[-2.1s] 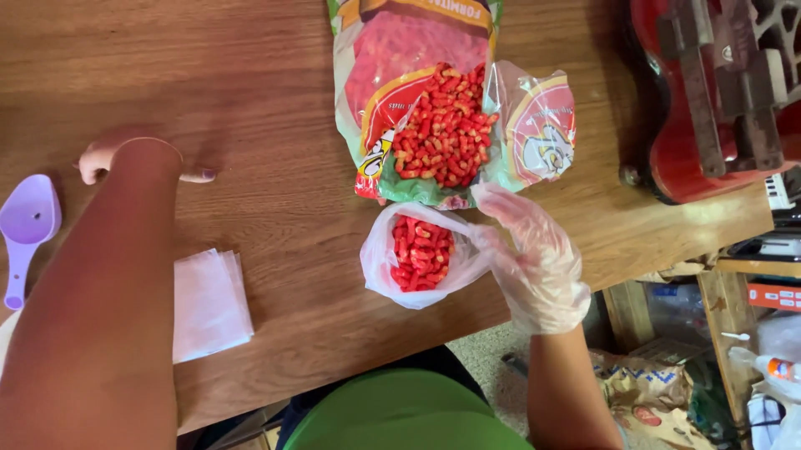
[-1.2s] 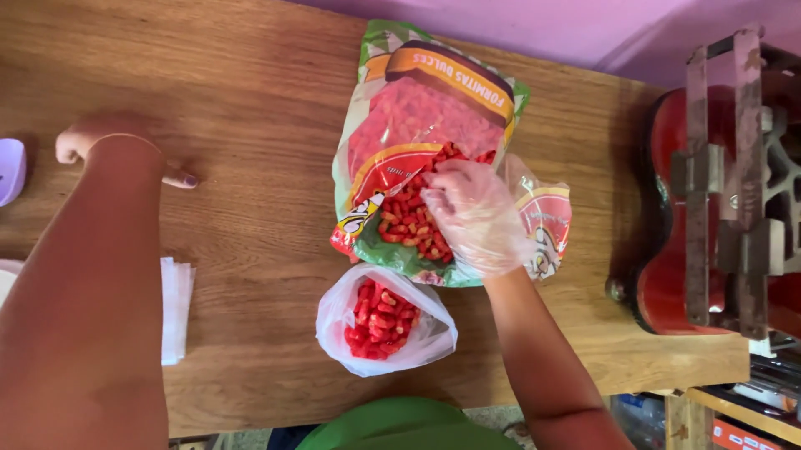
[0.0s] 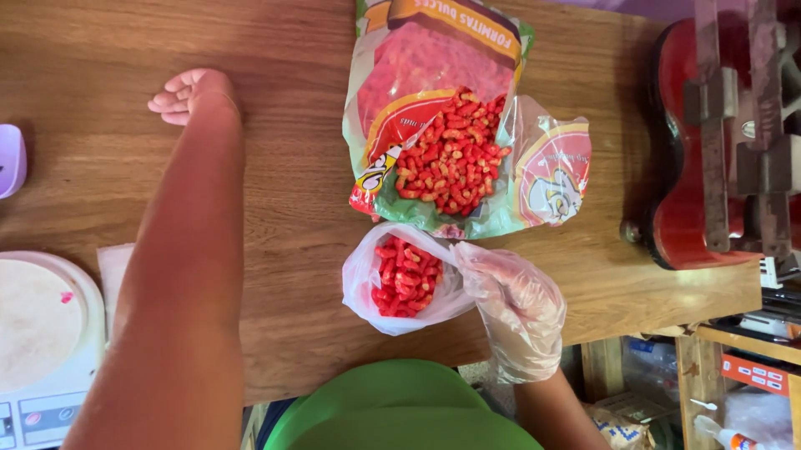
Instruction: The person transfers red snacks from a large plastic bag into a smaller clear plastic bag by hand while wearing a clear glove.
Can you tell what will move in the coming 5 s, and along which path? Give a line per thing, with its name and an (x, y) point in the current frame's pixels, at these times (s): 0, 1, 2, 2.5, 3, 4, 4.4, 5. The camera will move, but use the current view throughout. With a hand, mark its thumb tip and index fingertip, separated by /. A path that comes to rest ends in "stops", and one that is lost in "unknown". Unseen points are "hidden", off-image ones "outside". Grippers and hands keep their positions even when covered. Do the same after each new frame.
left hand: (190, 125)/(158, 117) (183, 130)/(150, 123) (169, 113)/(145, 111) unknown
right hand: (469, 278)/(472, 258) (430, 152)/(426, 131) (483, 269)/(473, 245) (481, 276)/(474, 264) (479, 266)/(469, 254) (479, 150)/(475, 141) (468, 147)/(470, 138) (479, 169)/(479, 164)

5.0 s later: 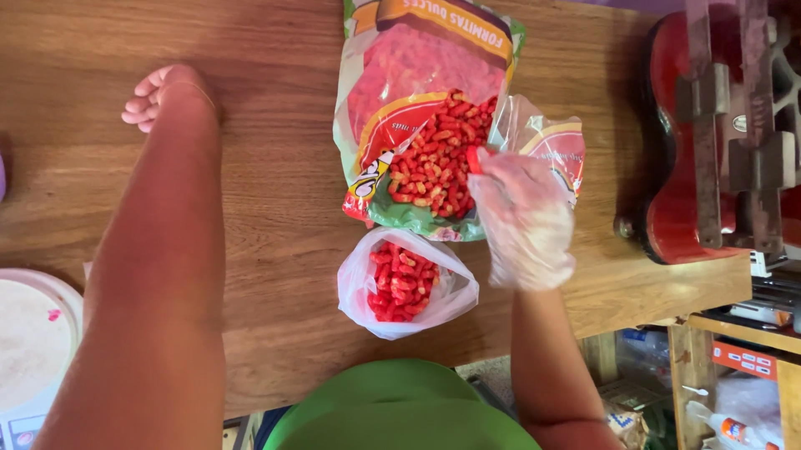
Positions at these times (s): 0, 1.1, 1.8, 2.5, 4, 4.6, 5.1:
right hand: (474, 173)/(474, 169) (476, 277)/(476, 266) (440, 143)/(436, 122) (449, 189)/(456, 178) (450, 221)/(451, 181) (432, 116)/(437, 110) (461, 153)/(458, 139)

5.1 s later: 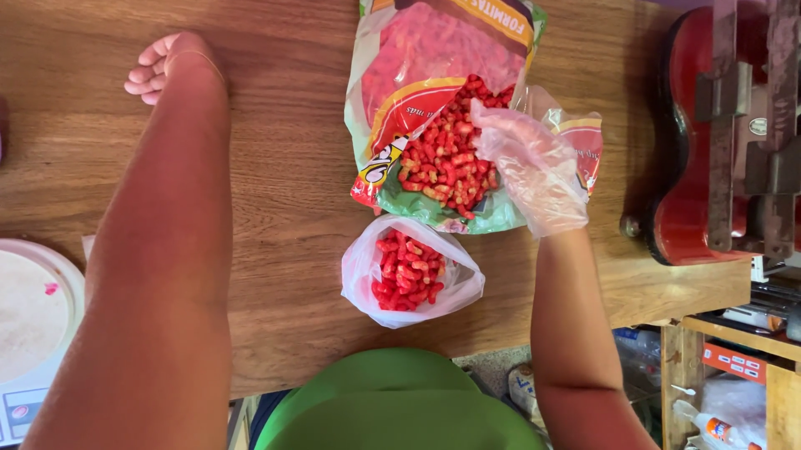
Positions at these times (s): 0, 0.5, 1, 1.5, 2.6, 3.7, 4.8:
right hand: (480, 140)/(478, 126) (460, 159)/(458, 152) (487, 239)/(492, 223) (490, 265)/(481, 242) (483, 257)/(490, 235) (480, 195)/(499, 154) (483, 263)/(490, 242)

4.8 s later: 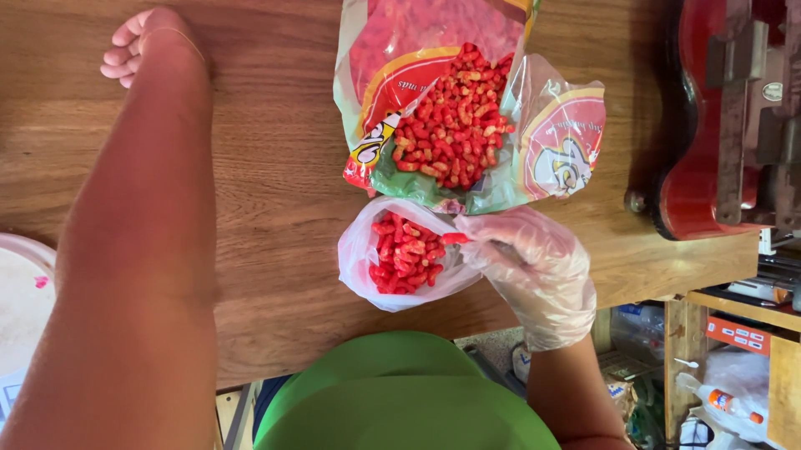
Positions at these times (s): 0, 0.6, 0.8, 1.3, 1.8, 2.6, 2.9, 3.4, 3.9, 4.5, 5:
right hand: (467, 246)/(471, 225) (489, 236)/(494, 229) (487, 227)/(490, 202) (460, 145)/(457, 110) (475, 164)/(487, 148) (486, 245)/(485, 235) (488, 241)/(489, 234) (449, 166)/(458, 122) (455, 156)/(441, 126) (484, 229)/(486, 209) (485, 240)/(492, 227)

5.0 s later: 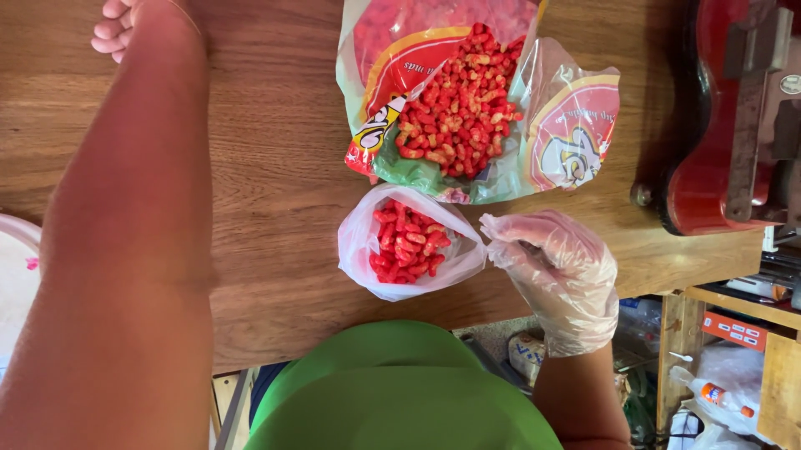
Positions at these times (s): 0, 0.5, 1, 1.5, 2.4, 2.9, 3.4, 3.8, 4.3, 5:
red puffed snack piece: hidden hidden hidden (450, 149) (459, 252) (459, 252) (459, 252) (459, 252) hidden hidden
red puffed snack piece: hidden hidden hidden hidden hidden hidden (435, 163) (479, 196) hidden hidden
right hand: (491, 242)/(498, 229) (483, 189)/(507, 149) (425, 136)/(409, 111) (451, 152)/(456, 131) (499, 249)/(498, 232) (459, 195)/(466, 152) (457, 168)/(445, 157) (486, 186)/(486, 191) (476, 241)/(471, 223) (473, 172)/(474, 155)

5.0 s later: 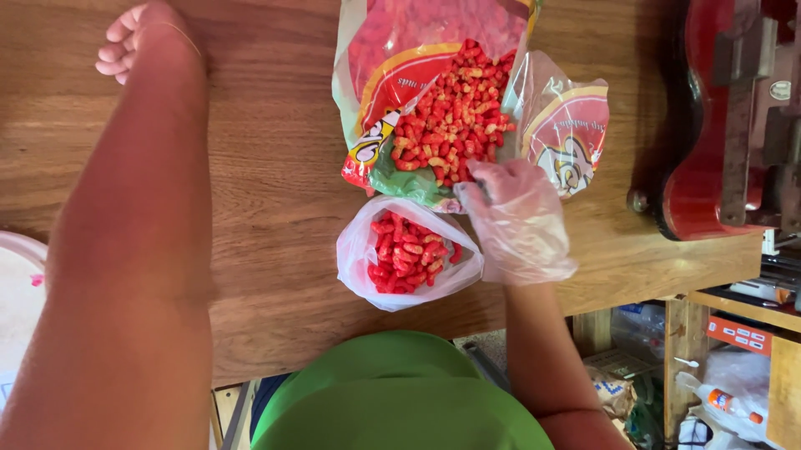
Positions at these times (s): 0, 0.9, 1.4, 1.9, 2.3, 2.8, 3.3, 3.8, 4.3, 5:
small clear plastic bag: (408, 254) (408, 254) (362, 248) (364, 258) (353, 262) (386, 251) (390, 241) (378, 244) stops
left hand: (147, 96)/(118, 84) (199, 114)/(179, 115) (301, 225)/(283, 218) (313, 235)/(303, 231) (312, 241)/(301, 238) (357, 268)/(364, 200) (369, 297)/(365, 195) (316, 261)/(294, 226) (291, 263)/(273, 236) (340, 275)/(313, 230)
right hand: (470, 179)/(471, 162) (442, 244)/(435, 227) (459, 236)/(450, 215) (440, 235)/(448, 214) (437, 249)/(456, 225) (380, 294)/(391, 200) (372, 297)/(373, 204) (401, 107)/(405, 87) (393, 90)/(398, 86) (420, 253)/(412, 240)

